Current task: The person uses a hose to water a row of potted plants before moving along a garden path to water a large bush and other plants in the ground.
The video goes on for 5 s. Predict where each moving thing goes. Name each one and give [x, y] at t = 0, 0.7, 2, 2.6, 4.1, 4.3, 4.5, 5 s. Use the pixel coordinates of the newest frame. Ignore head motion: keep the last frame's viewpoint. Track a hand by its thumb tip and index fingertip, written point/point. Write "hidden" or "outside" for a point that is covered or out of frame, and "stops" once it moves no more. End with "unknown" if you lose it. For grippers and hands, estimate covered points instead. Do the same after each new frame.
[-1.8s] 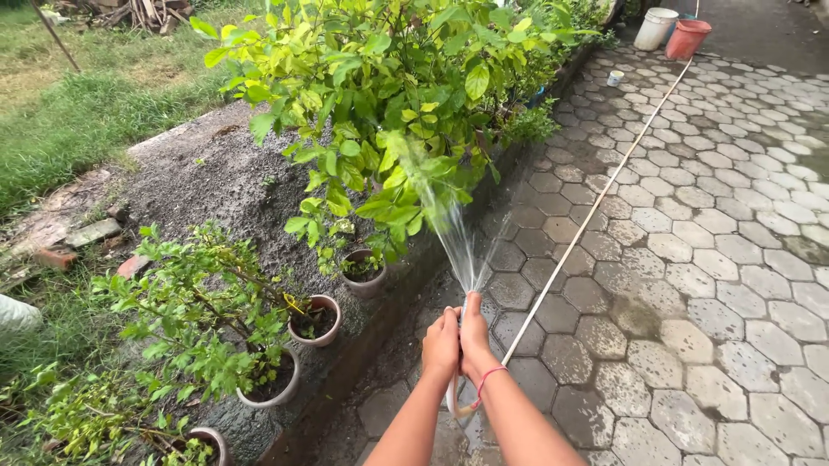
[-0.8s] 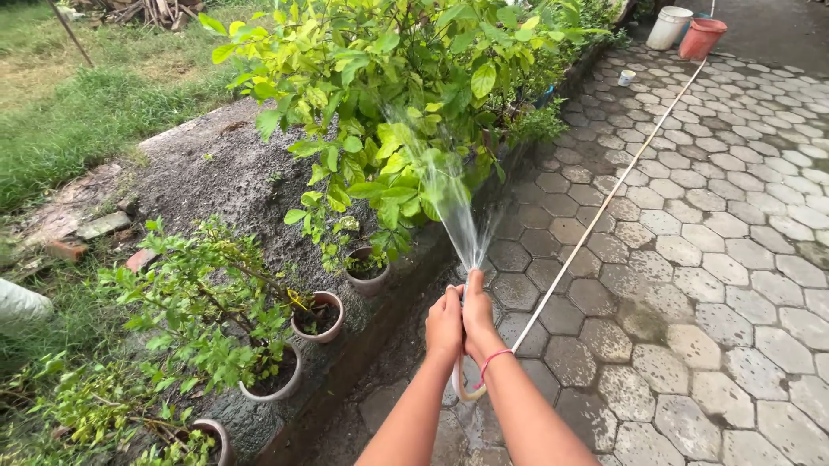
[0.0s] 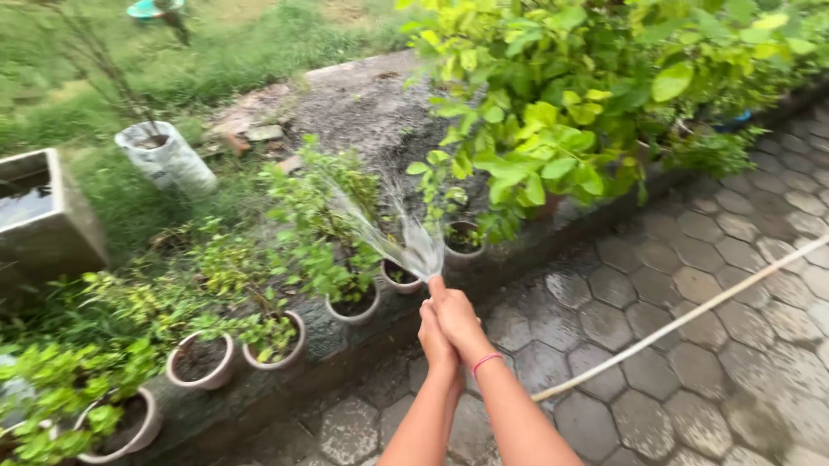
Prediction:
white garden hose: [551, 392] [416, 388] [383, 405] [385, 408] [412, 418] [420, 433] [434, 437] [488, 413]
left hand: [424, 301]/[450, 300] [299, 326]/[333, 320] [280, 397]/[297, 371] [282, 398]/[303, 374] [319, 388]/[336, 368] [342, 372]/[356, 360] [382, 349]/[387, 351] [451, 301]/[452, 311]
right hand: [435, 279]/[432, 311] [297, 307]/[314, 335] [273, 366]/[294, 394] [276, 368]/[296, 393] [317, 357]/[332, 389] [347, 343]/[348, 381] [394, 324]/[381, 357] [467, 285]/[450, 303]

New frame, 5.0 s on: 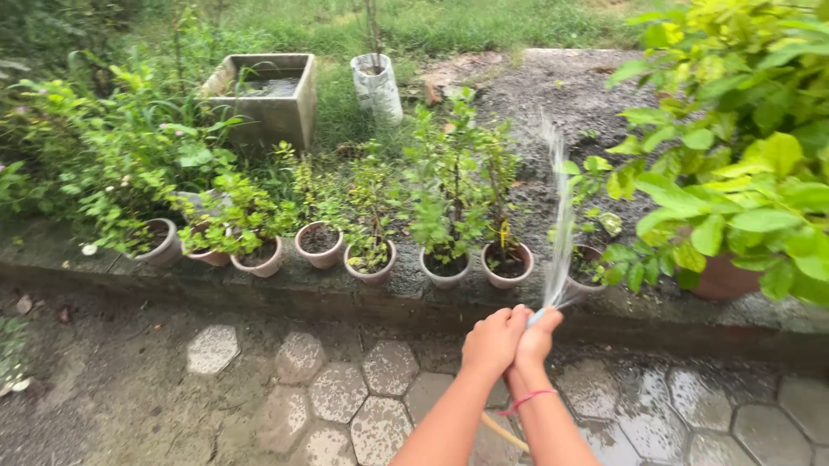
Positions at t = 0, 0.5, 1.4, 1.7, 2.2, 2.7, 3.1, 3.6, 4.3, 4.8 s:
white garden hose: [499, 430] [604, 460] outside outside outside outside outside outside outside outside
left hand: [521, 307]/[520, 319] [696, 326]/[677, 337] [800, 393]/[763, 400] outside/[796, 412] [791, 409]/[754, 414] [796, 418]/[751, 416] [796, 417]/[759, 417] [820, 435]/[775, 430] outside/[796, 428] outside/[788, 433]
right hand: [555, 308]/[527, 314] [737, 341]/[697, 340] [824, 396]/[763, 385] outside/[793, 393] [800, 412]/[754, 401] [808, 433]/[756, 411] [817, 433]/[759, 406] outside/[785, 424] outside/[803, 422] outside/[795, 421]

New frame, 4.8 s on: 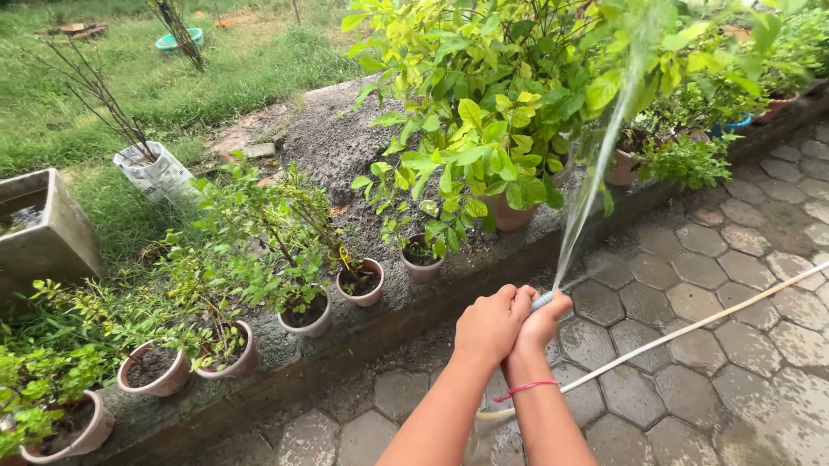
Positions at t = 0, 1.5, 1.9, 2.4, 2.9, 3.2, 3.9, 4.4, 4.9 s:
white garden hose: [499, 414] [495, 411] [491, 419] [495, 417] [496, 424] [493, 425] [472, 451] outside outside
left hand: [526, 292]/[519, 305] [527, 299]/[514, 314] [525, 312]/[511, 325] [533, 326]/[520, 336] [532, 329]/[516, 341] [534, 325]/[521, 335] [463, 321]/[466, 334] [315, 408]/[338, 400] [330, 425]/[355, 426]
right hand: [560, 292]/[531, 294] [557, 303]/[528, 308] [551, 317]/[523, 316] [560, 339]/[519, 328] [561, 342]/[520, 327] [562, 331]/[529, 326] [494, 306]/[474, 326] [323, 374]/[328, 409] [342, 393]/[341, 433]

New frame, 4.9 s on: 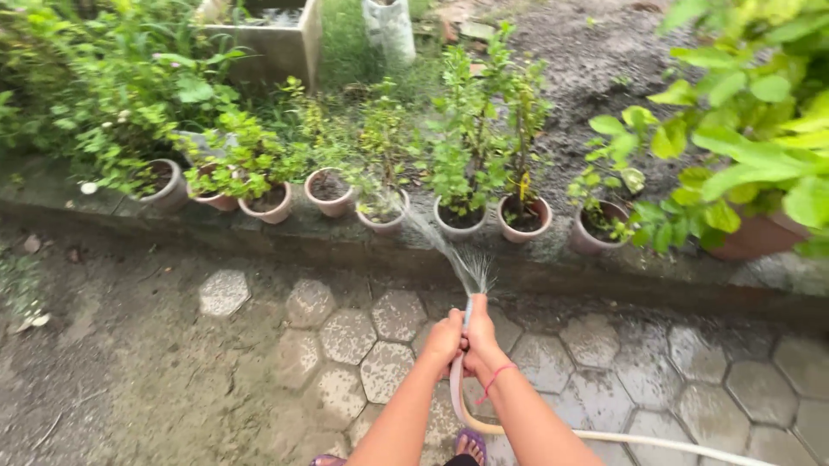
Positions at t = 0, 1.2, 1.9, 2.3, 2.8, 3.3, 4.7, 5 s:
white garden hose: [459, 401] [456, 389] [492, 396] [495, 382] [608, 414] [593, 407] [566, 381] [589, 398]
left hand: [456, 310]/[472, 324] [442, 296]/[462, 306] [539, 314]/[524, 312] [490, 288]/[498, 304] [399, 257]/[416, 253] [409, 258]/[425, 256] [642, 258]/[621, 269] [676, 286]/[655, 293]
right hand: [478, 293]/[462, 322] [467, 285]/[449, 312] [541, 298]/[522, 320] [512, 277]/[492, 301] [404, 235]/[407, 276] [415, 240]/[420, 270] [685, 272]/[636, 262] [704, 302]/[663, 292]

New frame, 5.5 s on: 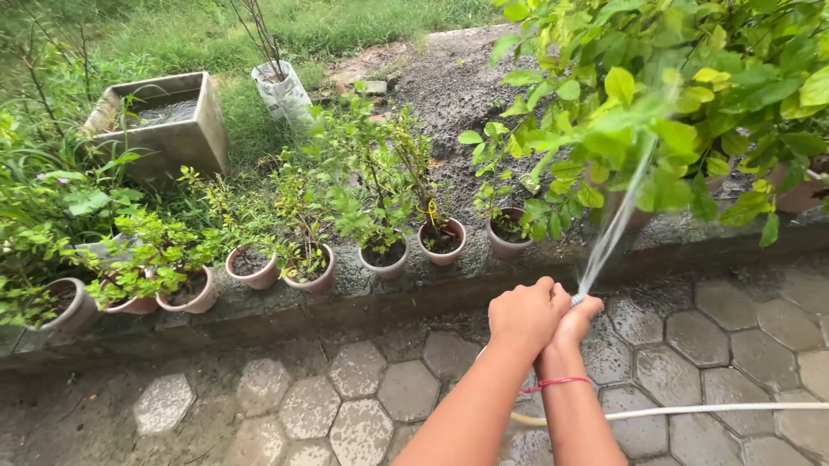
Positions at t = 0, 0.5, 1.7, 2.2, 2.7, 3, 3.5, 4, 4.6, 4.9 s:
white garden hose: [527, 419] [524, 402] [533, 421] [538, 405] [530, 407] [530, 406] [534, 407] [537, 414] [533, 415] [532, 410]
left hand: [558, 287]/[547, 299] [554, 295]/[544, 306] [563, 288]/[552, 300] [577, 281]/[565, 289] [581, 278]/[566, 281] [577, 272]/[562, 278] [581, 274]/[565, 283] [574, 273]/[561, 279] stops
right hand: [594, 294]/[557, 291] [591, 303]/[554, 295] [587, 287]/[559, 292] [612, 283]/[578, 284] [610, 280]/[577, 281] [612, 271]/[578, 277] [616, 275]/[582, 282] [603, 261]/[576, 280] [607, 268]/[580, 284] [604, 272]/[579, 287]

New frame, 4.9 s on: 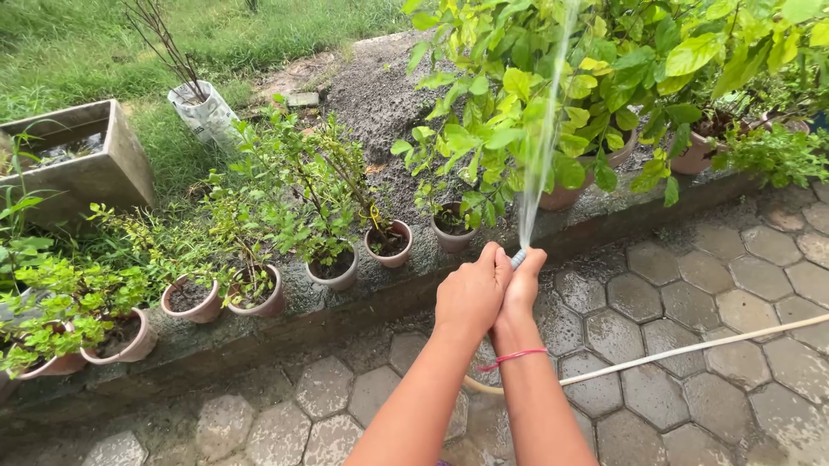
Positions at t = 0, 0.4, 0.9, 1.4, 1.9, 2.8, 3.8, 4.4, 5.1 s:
white garden hose: [483, 387] [484, 393] [491, 372] [488, 395] [490, 369] [487, 381] [484, 395] [482, 388] [481, 366]
left hand: [501, 255]/[493, 263] [511, 252]/[502, 262] [531, 255]/[521, 264] [524, 255]/[514, 266] [530, 262]/[516, 273] [512, 264]/[502, 272] [522, 271]/[511, 277] [504, 271]/[492, 280] [520, 278]/[504, 283]
right hand: [534, 246]/[514, 263] [546, 247]/[522, 264] [566, 260]/[536, 267] [559, 257]/[530, 268] [558, 269]/[529, 273] [542, 257]/[523, 275] [553, 274]/[523, 281] [529, 261]/[509, 279] [542, 282]/[515, 287]

